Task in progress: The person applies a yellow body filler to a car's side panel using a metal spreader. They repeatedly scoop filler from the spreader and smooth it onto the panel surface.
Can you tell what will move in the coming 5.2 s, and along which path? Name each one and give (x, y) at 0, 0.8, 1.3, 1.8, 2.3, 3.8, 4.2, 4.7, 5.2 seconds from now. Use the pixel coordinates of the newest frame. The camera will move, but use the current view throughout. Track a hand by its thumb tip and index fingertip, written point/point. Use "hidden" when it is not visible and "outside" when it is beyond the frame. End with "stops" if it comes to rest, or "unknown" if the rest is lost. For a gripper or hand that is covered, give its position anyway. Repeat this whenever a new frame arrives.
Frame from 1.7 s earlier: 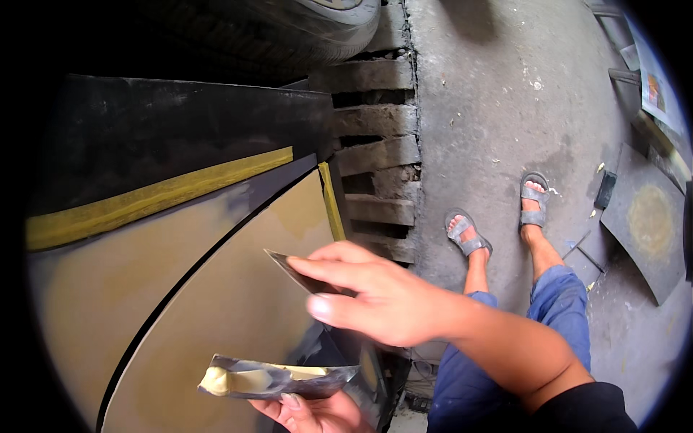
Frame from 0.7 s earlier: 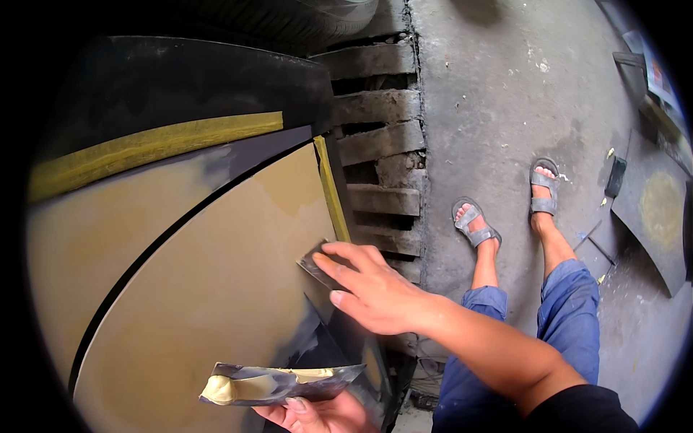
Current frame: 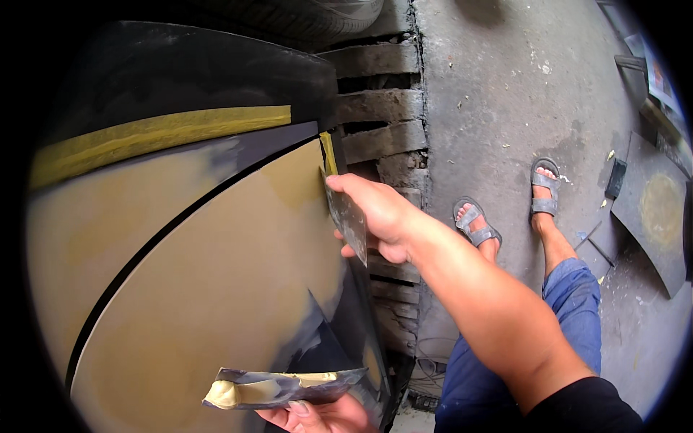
metal plate with yellow filler blob: (283, 388) (291, 357) (302, 359) (302, 358) (304, 361) (400, 306) (473, 310) (417, 315) (399, 295)
thin metal spreader: (346, 220) (387, 293) (357, 168) (346, 165) (345, 190) (518, 272) (501, 300) (448, 320) (449, 268)
left hand: (292, 410)/(253, 386) (299, 385)/(256, 352) (310, 384)/(269, 357) (311, 381)/(269, 355) (312, 383)/(272, 358) (417, 339)/(384, 312) (463, 334)/(461, 317) (417, 323)/(416, 297) (401, 316)/(386, 293)
right hand: (333, 180)/(320, 201) (417, 315)/(393, 295) (368, 157)/(343, 151) (358, 157)/(335, 150) (356, 190)/(339, 179) (530, 270)/(514, 243) (504, 296)/(501, 269) (491, 328)/(454, 333) (467, 303)/(453, 290)

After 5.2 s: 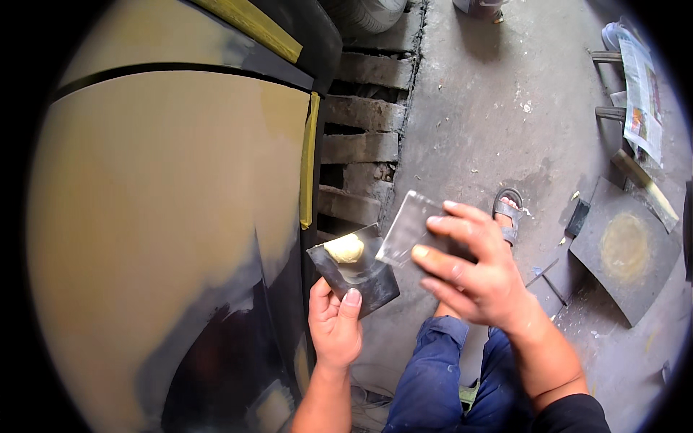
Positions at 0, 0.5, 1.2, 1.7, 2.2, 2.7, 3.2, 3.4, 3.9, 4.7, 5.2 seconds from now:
metal plate with yellow filler blob: (354, 271) (277, 322) (266, 366) (262, 368) (260, 366) (258, 369) (262, 370) (259, 368) (258, 363) (261, 319) (276, 322)
thin metal spreader: (420, 234) (379, 236) (286, 209) (289, 196) (290, 184) (334, 211) (318, 224) (328, 206) (328, 203) (359, 324) (403, 266)
left hand: (354, 295)/(340, 267) (299, 346)/(268, 332) (282, 385)/(238, 361) (275, 387)/(230, 362) (272, 390)/(226, 364) (269, 393)/(226, 370) (271, 394)/(229, 370) (271, 392)/(228, 368) (267, 388)/(226, 362) (279, 352)/(248, 313) (308, 375)/(250, 335)
right hand: (434, 280)/(423, 254) (390, 252)/(377, 222) (285, 225)/(289, 206) (292, 212)/(289, 201) (297, 200)/(291, 193) (325, 172)/(312, 191) (306, 184)/(291, 200) (320, 165)/(301, 185) (318, 163)/(303, 184) (402, 370)/(352, 331) (441, 333)/(423, 288)

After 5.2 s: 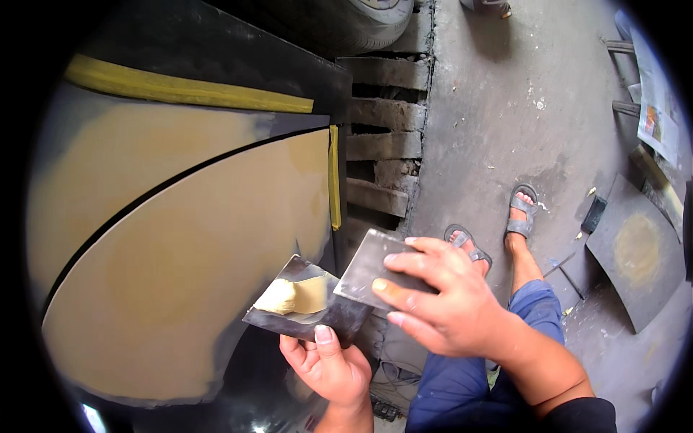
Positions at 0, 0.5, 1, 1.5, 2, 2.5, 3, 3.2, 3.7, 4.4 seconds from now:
metal plate with yellow filler blob: (307, 302) (313, 312) (358, 274) (373, 241) (353, 219) (350, 257) (347, 260) (343, 262) (326, 269) (348, 226)
thin metal spreader: (379, 273) (427, 202) (385, 137) (358, 121) (423, 173) (350, 132) (346, 136) (343, 136) (326, 142) (426, 159)
left hand: (323, 332)/(293, 309) (321, 342)/(293, 315) (355, 296)/(343, 269) (372, 259)/(358, 236) (354, 234)/(333, 217) (352, 274)/(330, 254) (347, 276)/(326, 257) (344, 277)/(322, 258) (324, 285)/(301, 263) (340, 244)/(324, 218)
right hand: (404, 315)/(386, 288) (452, 228)/(424, 201) (408, 145)/(391, 138) (382, 124)/(367, 123) (431, 191)/(417, 174) (354, 142)/(355, 134) (351, 148)/(352, 137) (349, 150)/(349, 138) (335, 160)/(334, 144) (441, 174)/(416, 160)

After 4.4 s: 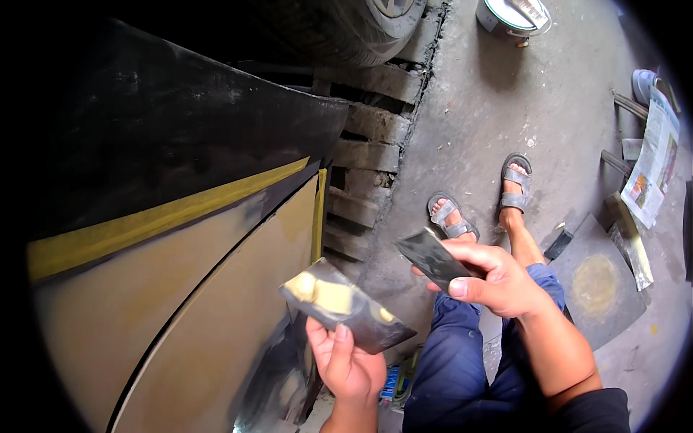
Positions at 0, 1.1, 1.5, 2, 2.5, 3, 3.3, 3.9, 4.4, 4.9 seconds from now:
metal plate with yellow filler blob: (346, 306) (473, 350) (422, 407) (362, 422) (311, 379) (374, 368) (401, 366) (406, 364) stops
thin metal spreader: (436, 260) (531, 341) outside outside (453, 325) (268, 276) (251, 254) (240, 256) (236, 259) (233, 260)
left hand: (342, 328)/(320, 294) (440, 373)/(454, 367) (397, 419)/(414, 375) outside/(336, 403) (317, 407)/(298, 384) (366, 384)/(360, 362) (392, 381)/(390, 361) (398, 379)/(397, 360) (397, 380)/(397, 360) unknown
right hand: (451, 284)/(425, 254) (532, 342)/(544, 297) outside outside (460, 379)/(457, 325) (330, 305)/(277, 270) (299, 272)/(259, 251) (289, 274)/(251, 253) stops

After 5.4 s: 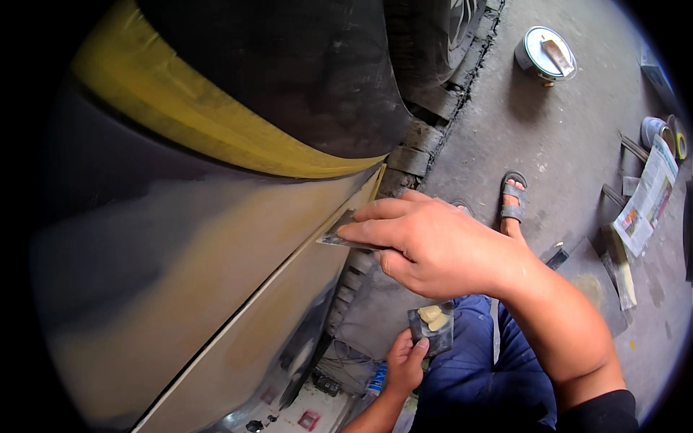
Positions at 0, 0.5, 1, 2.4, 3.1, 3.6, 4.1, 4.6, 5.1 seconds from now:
metal plate with yellow filler blob: (431, 328) (434, 334) (434, 339) hidden (425, 324) (379, 306) (367, 330) (370, 335) (367, 345)
thin metal spreader: (341, 233) (316, 246) (316, 257) (364, 203) (362, 211) (439, 312) (385, 194) (361, 197) (338, 223)
right hand: (393, 251)/(352, 230) (371, 266)/(333, 245) (372, 280)/(331, 257) (399, 220)/(370, 202) (399, 227)/(367, 209) (462, 343)/(438, 317) (405, 214)/(394, 195) (381, 211)/(372, 197) (364, 239)/(358, 228)

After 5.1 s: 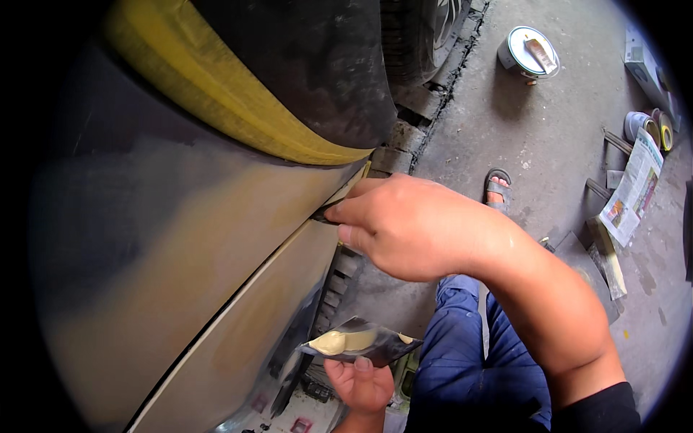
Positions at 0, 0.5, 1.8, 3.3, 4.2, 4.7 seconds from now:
metal plate with yellow filler blob: (360, 342) (335, 366) (324, 359) (301, 360) (311, 354) (311, 351)
thin metal spreader: (326, 214) (305, 246) (347, 198) (386, 245) (336, 218) (345, 218)
left hand: (364, 363)/(336, 331) (342, 386)/(299, 348) (331, 378)/(290, 345) (324, 378)/(270, 356) (328, 377)/(280, 350) (327, 375)/(279, 346)
right hand: (353, 230)/(347, 220) (343, 282)/(331, 262) (370, 217)/(354, 198) (417, 285)/(396, 256) (374, 241)/(348, 219) (386, 249)/(356, 226)

